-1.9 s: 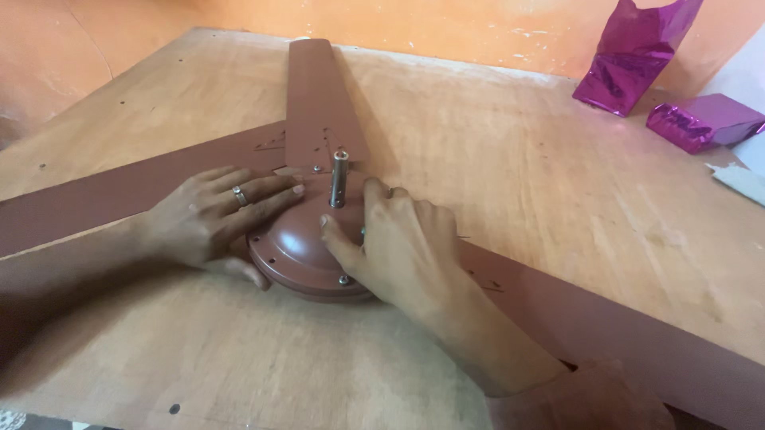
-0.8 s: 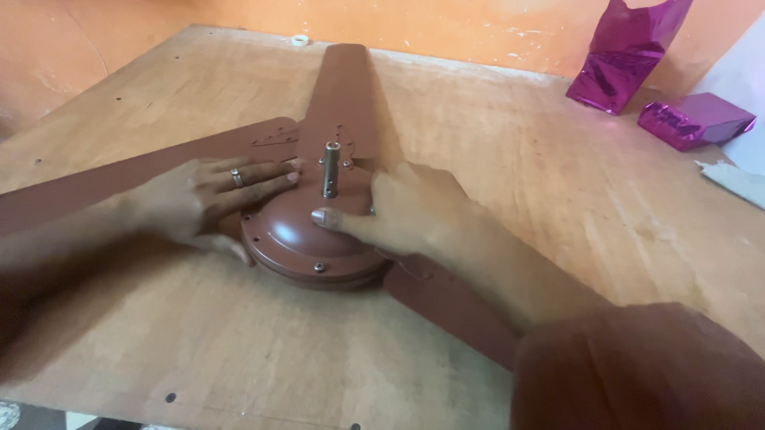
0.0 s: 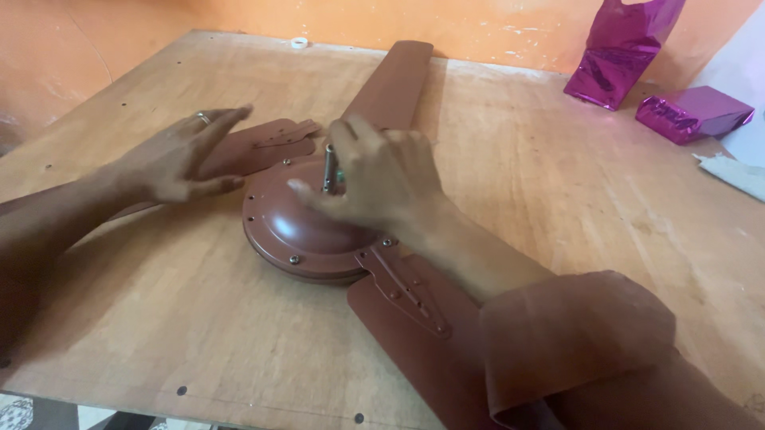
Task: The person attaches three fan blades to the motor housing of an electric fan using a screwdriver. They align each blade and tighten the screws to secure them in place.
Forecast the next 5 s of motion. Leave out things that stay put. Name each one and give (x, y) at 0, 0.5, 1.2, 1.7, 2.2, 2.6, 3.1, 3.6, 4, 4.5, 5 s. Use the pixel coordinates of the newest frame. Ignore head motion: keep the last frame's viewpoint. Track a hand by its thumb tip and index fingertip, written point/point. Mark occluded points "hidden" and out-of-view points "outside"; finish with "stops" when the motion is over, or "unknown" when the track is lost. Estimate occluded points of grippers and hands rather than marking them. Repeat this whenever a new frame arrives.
brown fan motor housing with two attached blades: (320, 215) (320, 215) (322, 208) (320, 205) (323, 206) (321, 205) (321, 206) (340, 206) (361, 207) (351, 205) (329, 197)
single brown fan blade: (143, 177) (146, 181) (138, 176) (115, 175) (108, 177) (103, 171) stops
green-handled screwdriver: (341, 178) (345, 180) (338, 173) (333, 170) (334, 173) (333, 174) (333, 173) (358, 170) (378, 171) (367, 166) (343, 156)
left hand: (238, 182)/(239, 103) (239, 176)/(237, 135) (202, 179)/(220, 135) (252, 158)/(271, 141) (259, 167)/(263, 147) (257, 179)/(264, 154) (255, 173)/(275, 145) (257, 212)/(279, 171) (256, 206)/(274, 192) (262, 192)/(269, 180) (257, 198)/(271, 175)
right hand: (293, 187)/(335, 135) (310, 173)/(336, 181) (323, 158)/(347, 181) (320, 158)/(345, 175) (319, 156)/(343, 176) (318, 155)/(343, 173) (316, 162)/(342, 174) (337, 162)/(362, 178) (359, 163)/(382, 186) (347, 157)/(370, 179) (320, 155)/(342, 166)

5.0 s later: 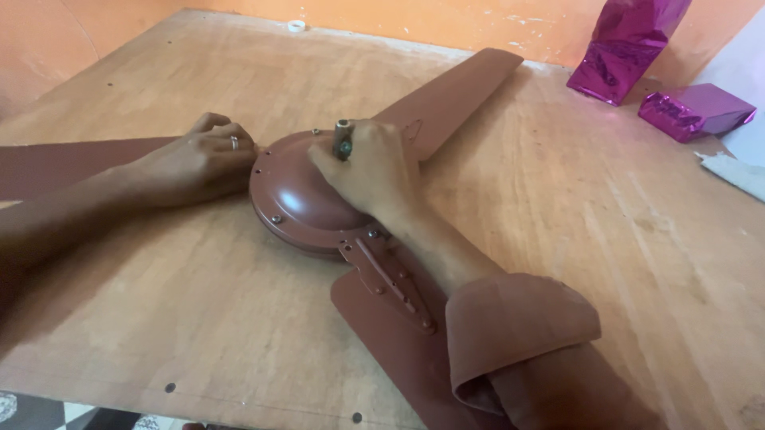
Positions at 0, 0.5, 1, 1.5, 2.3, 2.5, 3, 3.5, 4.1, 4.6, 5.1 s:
single brown fan blade: (86, 162) (87, 164) (85, 169) (86, 162) (87, 159) (84, 158) (53, 163) (33, 164) (30, 156) (23, 155) (23, 155)
green-handled screwdriver: (344, 148) (319, 174) (289, 204) (290, 207) (289, 205) (289, 205) (291, 204) (284, 202) stops
left hand: (253, 190)/(268, 166) (248, 189)/(260, 167) (240, 165)/(246, 151) (232, 187)/(256, 157) (241, 190)/(269, 160) (242, 189)/(261, 165) (239, 178)/(261, 158) (244, 170)/(241, 138) (261, 182)/(249, 115) (237, 141)/(223, 89) (212, 117)/(207, 81)
right hand: (321, 147)/(344, 158) (272, 169)/(272, 137) (277, 178)/(291, 164) (274, 182)/(289, 169) (275, 180)/(290, 169) (274, 180)/(289, 168) (278, 183)/(286, 161) (287, 169)/(268, 126) (268, 183)/(263, 150) (287, 180)/(261, 151) (283, 171)/(271, 153)

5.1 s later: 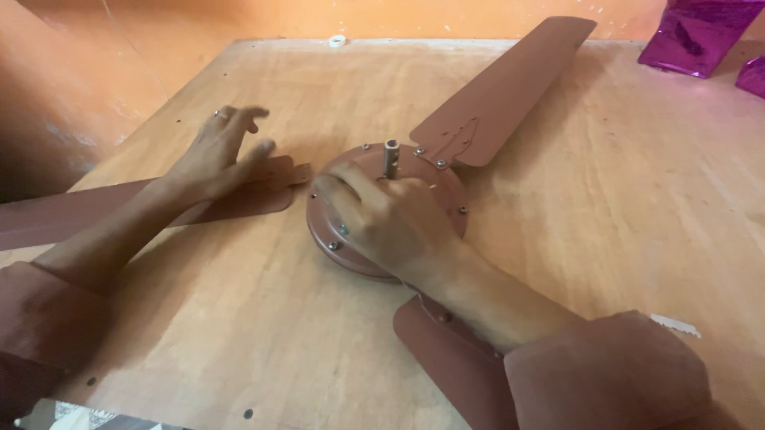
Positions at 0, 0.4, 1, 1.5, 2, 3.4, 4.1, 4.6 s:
single brown fan blade: (122, 205) (135, 204) (138, 202) (137, 196) (132, 206) (142, 213) (145, 192) (160, 191)
green-handled screwdriver: (343, 229) (343, 231) (344, 227) (341, 226) (356, 204) (344, 220) (339, 191) (311, 186)
left hand: (269, 146)/(263, 112) (292, 190)/(290, 157) (293, 185)/(300, 168) (282, 169)/(290, 151) (299, 189)/(312, 159) (280, 192)/(270, 154) (246, 188)/(255, 147) (256, 209)/(262, 160)
right hand: (340, 197)/(328, 179) (339, 199)/(330, 182) (335, 205)/(327, 180) (340, 203)/(330, 180) (354, 176)/(342, 157) (339, 195)/(325, 176) (352, 181)/(342, 166) (329, 178)/(327, 171)

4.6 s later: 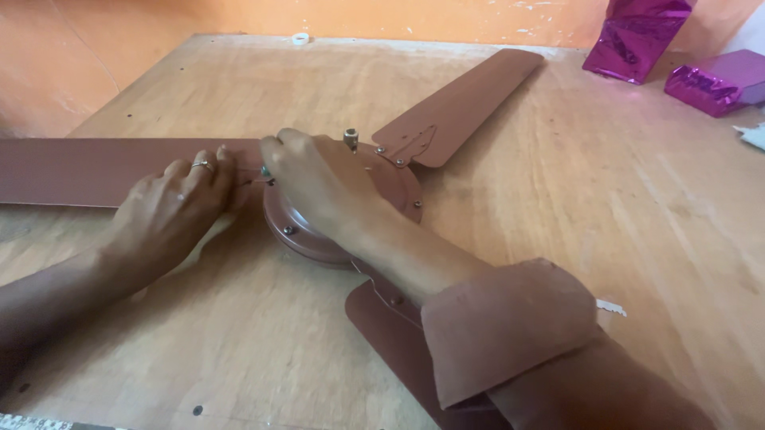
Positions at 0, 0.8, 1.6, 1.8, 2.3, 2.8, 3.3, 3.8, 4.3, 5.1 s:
single brown fan blade: (96, 171) (108, 149) (109, 141) (108, 146) (104, 149) (103, 147) (106, 149) (108, 152) (109, 149) (115, 151)
green-handled screwdriver: (265, 172) (257, 141) (257, 145) (256, 141) (256, 137) stops
left hand: (211, 198)/(215, 147) (233, 191)/(237, 147) (222, 187)/(236, 145) (218, 190)/(235, 149) (225, 191)/(236, 146) (223, 189)/(239, 144) (217, 187)/(238, 146) (228, 189)/(244, 144) stops
right hand: (284, 164)/(282, 157) (278, 153)/(273, 150) (282, 162)/(279, 159) (283, 156)/(279, 158) (270, 160)/(279, 153) (274, 152)/(280, 150) (277, 144)/(276, 145) (269, 154)/(274, 152) (259, 155)/(277, 156) (262, 153)/(280, 151)

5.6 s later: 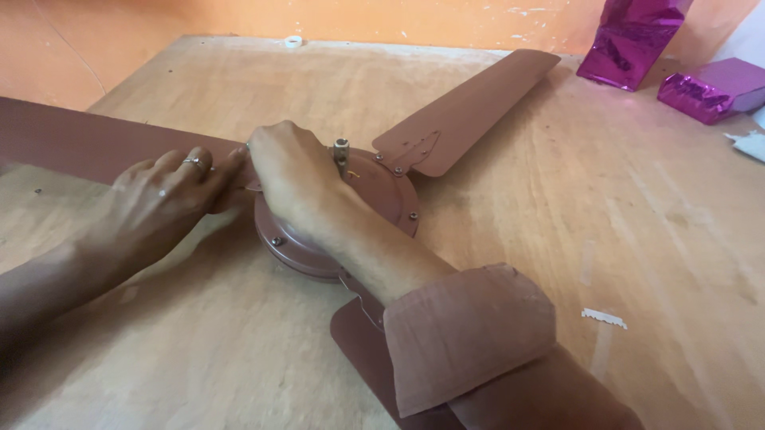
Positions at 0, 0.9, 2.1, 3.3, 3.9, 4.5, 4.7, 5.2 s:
single brown fan blade: (96, 147) (108, 157) (114, 155) (121, 159) (111, 152) (107, 128) stops
green-handled screwdriver: (247, 145) (248, 147) hidden (234, 167) stops
left hand: (224, 196)/(234, 152) (220, 208)/(235, 151) (162, 223)/(246, 138) (219, 240)/(235, 161) (202, 194)/(223, 162) (206, 172)/(233, 141) stops
right hand: (263, 178)/(267, 170) (266, 169)/(267, 168) (221, 210)/(223, 193) (225, 171)/(248, 156) (248, 178)/(233, 170) (252, 184)/(252, 169) (255, 186)/(258, 177) (250, 183)/(235, 164)

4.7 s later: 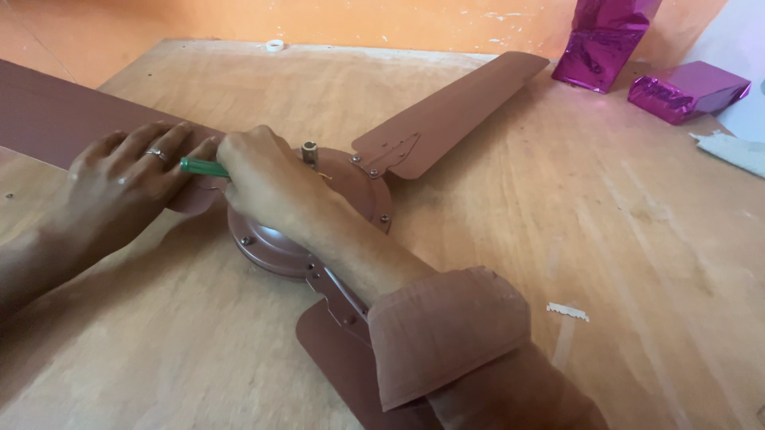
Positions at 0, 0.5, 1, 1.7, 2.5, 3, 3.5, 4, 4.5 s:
single brown fan blade: (78, 124) (73, 125) (72, 125) (79, 127) (108, 132) (104, 136) (109, 136) (80, 129) (43, 136)
left hand: (182, 172)/(203, 141) (177, 170)/(203, 140) (186, 167)/(205, 143) (176, 174)/(193, 146) (192, 183)/(196, 160) (187, 167)/(206, 145) (188, 182)/(201, 148) (197, 187)/(208, 140) (184, 184)/(206, 144)
right hand: (229, 183)/(232, 174) (223, 180)/(208, 161) (232, 179)/(231, 178) (239, 173)/(235, 176) (228, 180)/(230, 170) (233, 184)/(232, 172) (239, 177)/(230, 169) (214, 189)/(226, 173) (223, 182)/(233, 177)

